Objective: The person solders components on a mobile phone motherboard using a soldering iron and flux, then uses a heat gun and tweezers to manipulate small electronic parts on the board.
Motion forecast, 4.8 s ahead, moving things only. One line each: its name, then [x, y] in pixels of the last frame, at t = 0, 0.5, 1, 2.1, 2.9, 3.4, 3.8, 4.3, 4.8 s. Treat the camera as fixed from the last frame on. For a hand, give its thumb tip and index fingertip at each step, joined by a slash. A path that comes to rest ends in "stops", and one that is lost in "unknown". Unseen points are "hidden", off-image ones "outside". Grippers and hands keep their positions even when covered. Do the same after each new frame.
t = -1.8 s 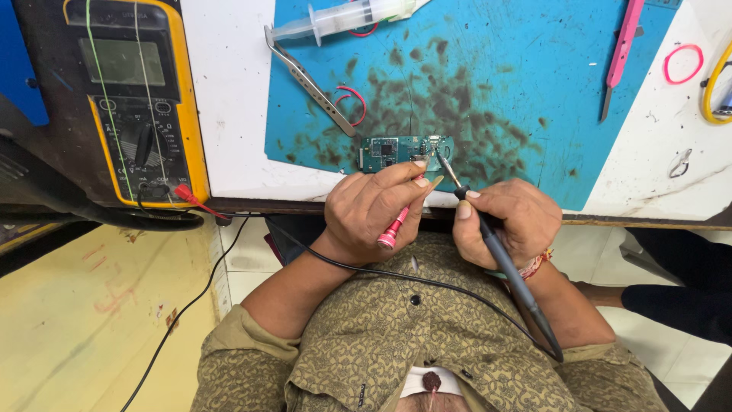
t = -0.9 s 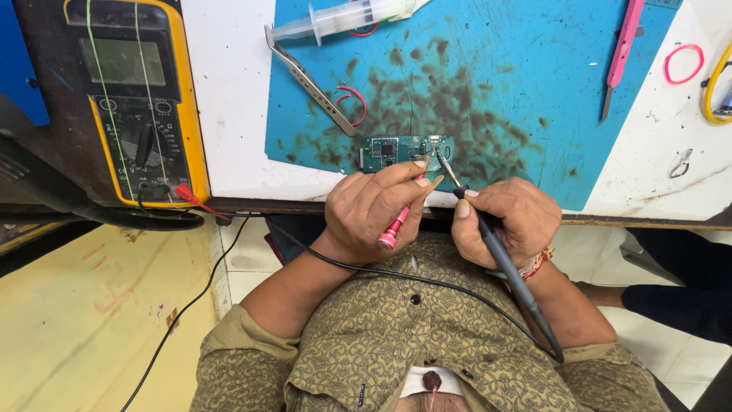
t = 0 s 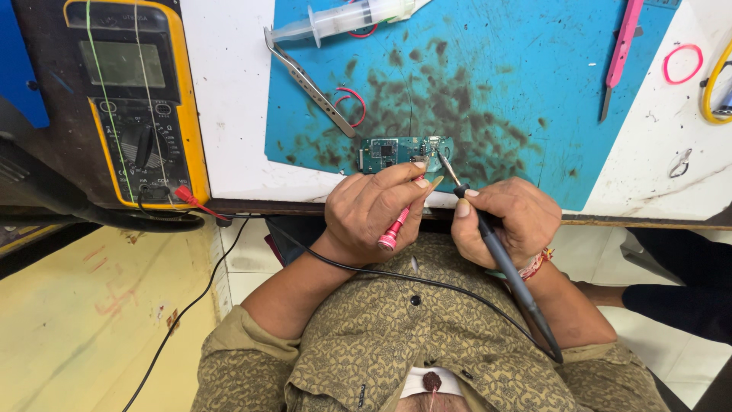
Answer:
right hand: [463, 194]/[476, 197] [462, 194]/[475, 197] [462, 194]/[474, 196] [463, 195]/[475, 198] [462, 196]/[474, 198] [463, 195]/[474, 198] [463, 196]/[474, 197] [469, 193]/[480, 191] [471, 194]/[491, 191]

